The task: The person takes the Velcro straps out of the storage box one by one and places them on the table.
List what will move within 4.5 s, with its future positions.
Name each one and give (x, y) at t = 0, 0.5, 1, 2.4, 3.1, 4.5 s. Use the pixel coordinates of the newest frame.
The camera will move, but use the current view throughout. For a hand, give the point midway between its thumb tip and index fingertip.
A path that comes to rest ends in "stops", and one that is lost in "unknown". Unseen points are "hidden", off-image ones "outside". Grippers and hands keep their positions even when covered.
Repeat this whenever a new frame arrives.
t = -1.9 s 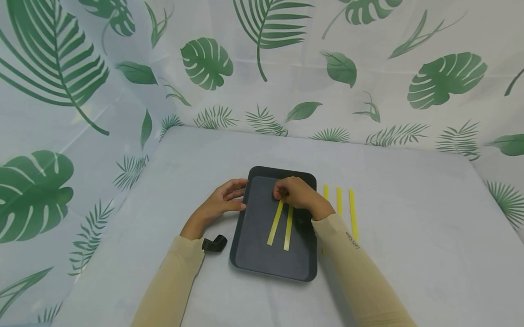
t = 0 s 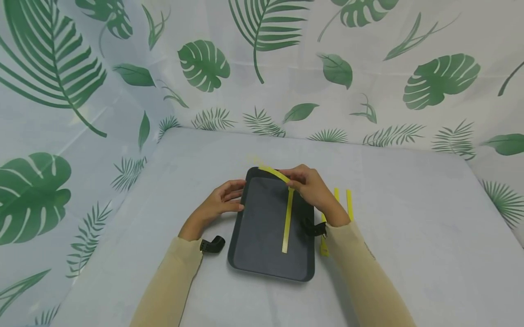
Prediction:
yellow Velcro strap: (278, 175) (288, 177) (300, 186) (348, 208) (360, 218) (366, 228)
right hand: (292, 177) (296, 182) (307, 186) (355, 202) (367, 211) (378, 221)

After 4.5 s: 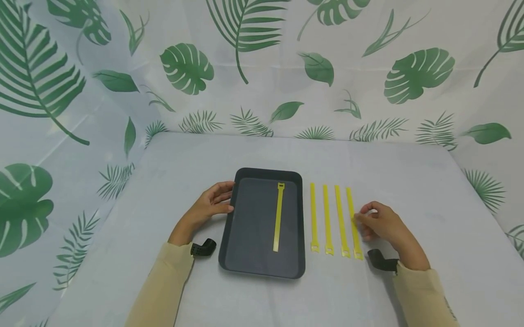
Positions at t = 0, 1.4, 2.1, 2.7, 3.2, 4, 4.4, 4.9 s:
yellow Velcro strap: (354, 223) (348, 204) stops
yellow Velcro strap: (278, 217) (278, 217) (278, 217) (278, 217) (278, 217) (277, 217) (277, 217) (268, 214)
right hand: (366, 215) (330, 202) (310, 198) (296, 198) (287, 202) (286, 205) stops

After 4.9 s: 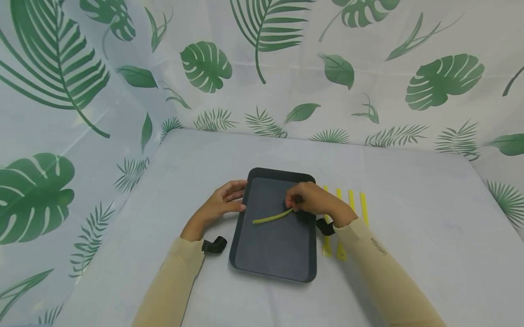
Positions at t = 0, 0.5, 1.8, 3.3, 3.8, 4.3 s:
yellow Velcro strap: (281, 215) (284, 197) (319, 199) (368, 221) (377, 229) (381, 234)
right hand: (301, 209) (302, 202) (327, 200) (375, 218) (386, 226) (390, 228)

